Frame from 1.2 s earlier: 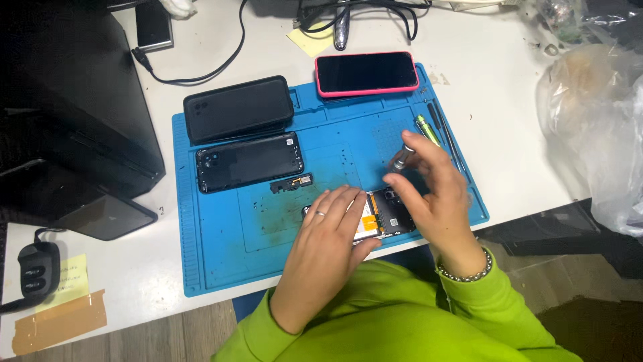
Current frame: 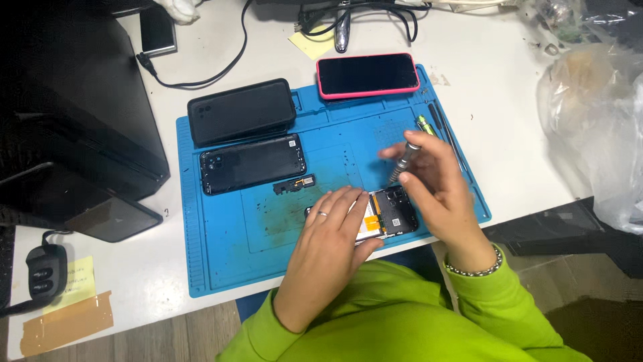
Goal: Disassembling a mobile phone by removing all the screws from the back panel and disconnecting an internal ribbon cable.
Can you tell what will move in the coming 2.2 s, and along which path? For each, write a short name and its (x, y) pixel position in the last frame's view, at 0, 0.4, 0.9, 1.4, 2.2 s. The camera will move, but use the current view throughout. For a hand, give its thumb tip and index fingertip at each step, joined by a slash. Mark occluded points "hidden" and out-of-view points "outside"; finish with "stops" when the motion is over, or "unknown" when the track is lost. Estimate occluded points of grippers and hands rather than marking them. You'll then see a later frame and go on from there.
right hand: (401, 176)/(405, 137) (394, 183)/(402, 142) (388, 178)/(405, 137) (400, 175)/(409, 137) (400, 178)/(411, 135)

